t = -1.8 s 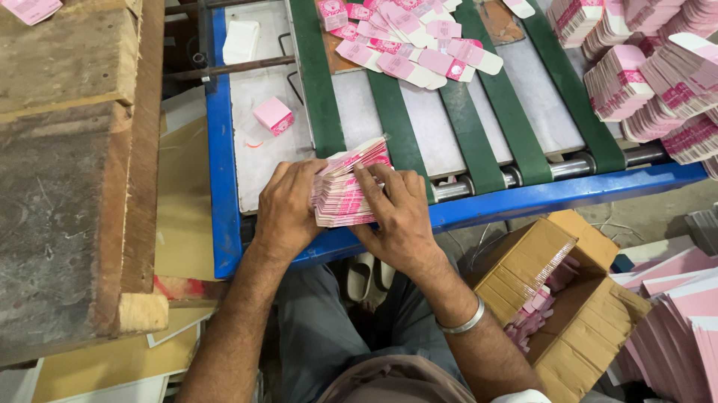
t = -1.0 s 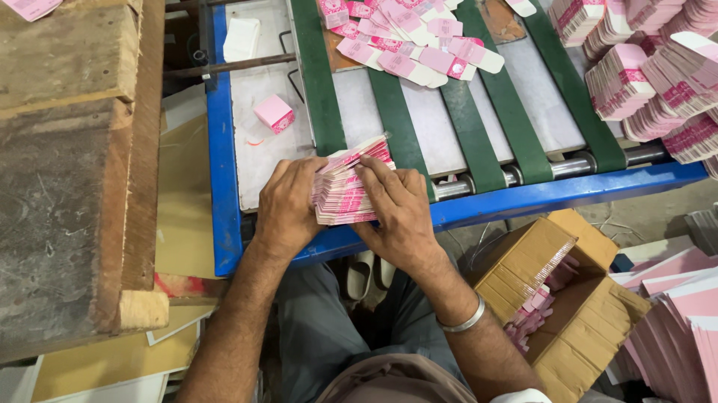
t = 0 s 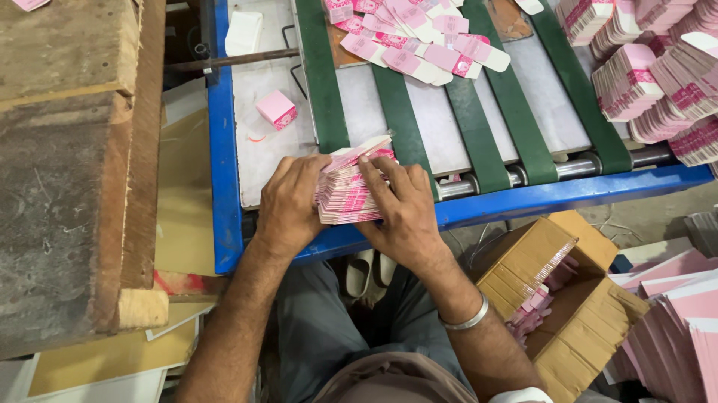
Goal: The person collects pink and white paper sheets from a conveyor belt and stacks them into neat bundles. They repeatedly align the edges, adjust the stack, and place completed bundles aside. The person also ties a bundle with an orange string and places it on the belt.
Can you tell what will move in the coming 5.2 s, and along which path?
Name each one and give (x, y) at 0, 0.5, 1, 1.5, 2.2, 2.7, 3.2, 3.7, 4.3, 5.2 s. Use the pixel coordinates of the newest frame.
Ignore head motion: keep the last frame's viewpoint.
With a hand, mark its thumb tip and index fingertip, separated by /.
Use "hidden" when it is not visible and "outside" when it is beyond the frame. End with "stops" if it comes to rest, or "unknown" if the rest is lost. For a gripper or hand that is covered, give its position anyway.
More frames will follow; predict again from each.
pink and white carton blank: (477, 55) (477, 55) (477, 55) (453, 62) (456, 70) (474, 55) (447, 53) (459, 50) (513, 60) (528, 114)
pink and white carton blank: hidden hidden hidden hidden hidden hidden hidden (433, 9) (458, 102) (458, 102)
pink and white carton blank: hidden hidden hidden hidden hidden hidden hidden hidden (490, 82) (507, 128)
right hand: (358, 219)/(362, 158) (359, 220)/(363, 161) (354, 218)/(364, 155) (438, 82)/(448, 62) (470, 73)/(482, 55) (490, 60)/(499, 60) (465, 49)/(468, 49) (469, 63)/(480, 52) (521, 68)/(523, 51) (543, 121)/(550, 111)

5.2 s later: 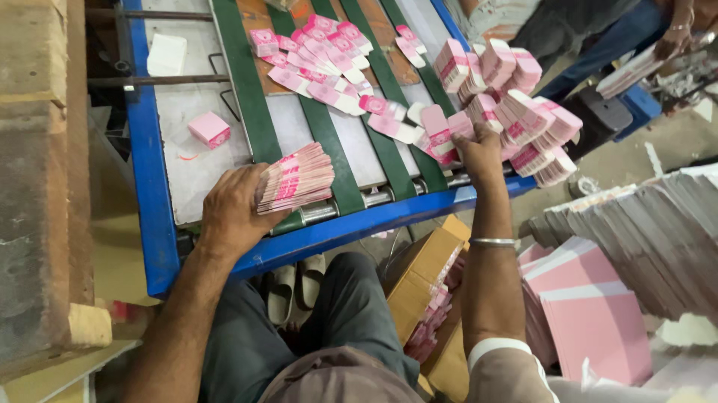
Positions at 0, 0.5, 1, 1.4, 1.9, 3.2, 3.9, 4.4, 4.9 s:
stack of pink and white carton blanks: (294, 179) (298, 176) (298, 177) (296, 175) (298, 177) (302, 176) (301, 184) (304, 190) (305, 191)
pink and white carton blank: (445, 128) (415, 110) (413, 103) (413, 91) (388, 110) (382, 96) (326, 133) (296, 161) (288, 164)
pink and white carton blank: (388, 118) (388, 118) (388, 118) (388, 118) (384, 118) (398, 128) (343, 136) hidden hidden
left hand: (290, 211)/(268, 167) (290, 208)/(270, 163) (293, 207)/(271, 161) (293, 206)/(272, 160) (295, 204)/(273, 163) (295, 207)/(272, 161) (295, 218)/(273, 168) (298, 219)/(283, 167) (296, 219)/(281, 173)
right hand: (457, 134)/(462, 126) (432, 111)/(430, 110) (430, 98)/(429, 94) (429, 93)/(434, 92) (395, 126)/(395, 116) (397, 111)/(398, 92) (341, 149)/(342, 135) (321, 170)/(322, 163) (325, 184)/(311, 178)

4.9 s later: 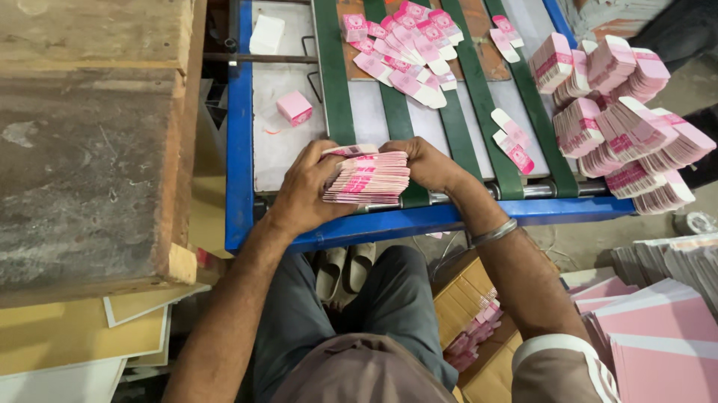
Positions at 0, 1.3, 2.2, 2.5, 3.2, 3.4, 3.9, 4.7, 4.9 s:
stack of pink and white carton blanks: (368, 177) (356, 146) (355, 154) (355, 156) (355, 158) (359, 168) stops
pink and white carton blank: (357, 150) hidden hidden hidden (327, 130) (328, 137) (348, 117) (356, 93) (343, 128)
left hand: (358, 202)/(351, 157) (346, 185)/(317, 102) (352, 198)/(319, 112) (352, 197)/(333, 118) (354, 194)/(327, 131) (353, 194)/(331, 137) (352, 196)/(336, 142) (350, 195)/(333, 146) (350, 194)/(332, 147)
right hand: (386, 173)/(374, 166) (364, 175)/(377, 110) (363, 185)/(381, 113) (361, 189)/(381, 115) (372, 190)/(373, 128) (387, 156)/(369, 140) (357, 118)/(356, 113) (361, 81)/(353, 71) (343, 117)/(331, 114)

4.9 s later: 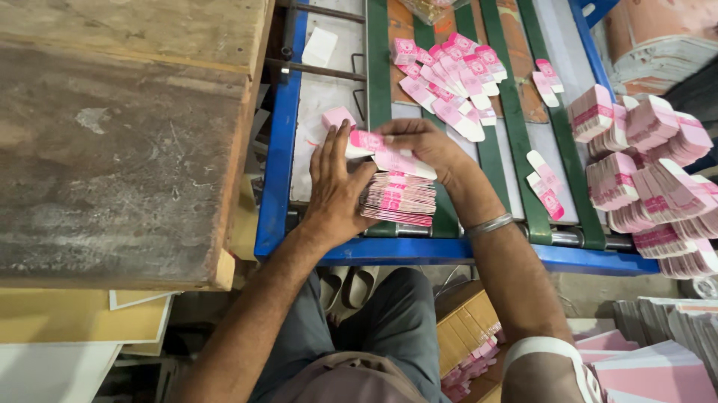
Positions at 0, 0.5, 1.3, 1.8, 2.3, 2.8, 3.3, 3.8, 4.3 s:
stack of pink and white carton blanks: (399, 198) (400, 196) (394, 184) (402, 178) (406, 177) (403, 175) (404, 177) (401, 177) (393, 176)
pink and white carton blank: (387, 151) (398, 169) hidden hidden hidden hidden hidden hidden hidden
left hand: (384, 218)/(374, 170) (381, 218)/(376, 166) (384, 225)/(361, 134) (389, 215)/(378, 161) (378, 212)/(372, 142) (388, 215)/(370, 141) (398, 215)/(379, 144) (397, 209)/(378, 169) (395, 207)/(376, 161)
right hand: (387, 139)/(375, 135) (387, 155)/(380, 150) (401, 213)/(406, 150) (405, 206)/(414, 152) (409, 203)/(434, 139) (437, 171)/(433, 146) (440, 164)/(422, 158) (435, 164)/(423, 158) (380, 206)/(395, 143)

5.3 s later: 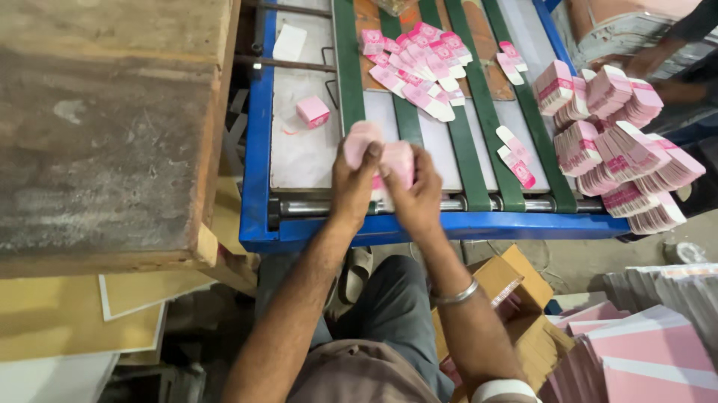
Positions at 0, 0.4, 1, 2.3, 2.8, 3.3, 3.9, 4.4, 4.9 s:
stack of pink and white carton blanks: (379, 159) (334, 185) (299, 235) hidden hidden hidden (383, 309) (388, 270) (404, 286)
orange string band: hidden hidden hidden (407, 32) (412, 11) (388, 209) (407, 289) (440, 260) (442, 254)
left hand: (373, 147)/(369, 133) (320, 184)/(323, 167) (289, 240)/(288, 206) (300, 230)/(302, 232) (307, 212)/(308, 217) (347, 237)/(349, 232) (401, 281)/(405, 267) (381, 244)/(390, 232) (396, 272)/(406, 247)
right hand: (382, 166)/(400, 146) (335, 210)/(369, 175) (335, 267)/(347, 214) (413, 11)/(412, 4) (423, 14)/(425, 16) (403, 214)/(403, 211) (421, 291)/(418, 290) (452, 285)/(449, 278) (449, 264)/(436, 242)

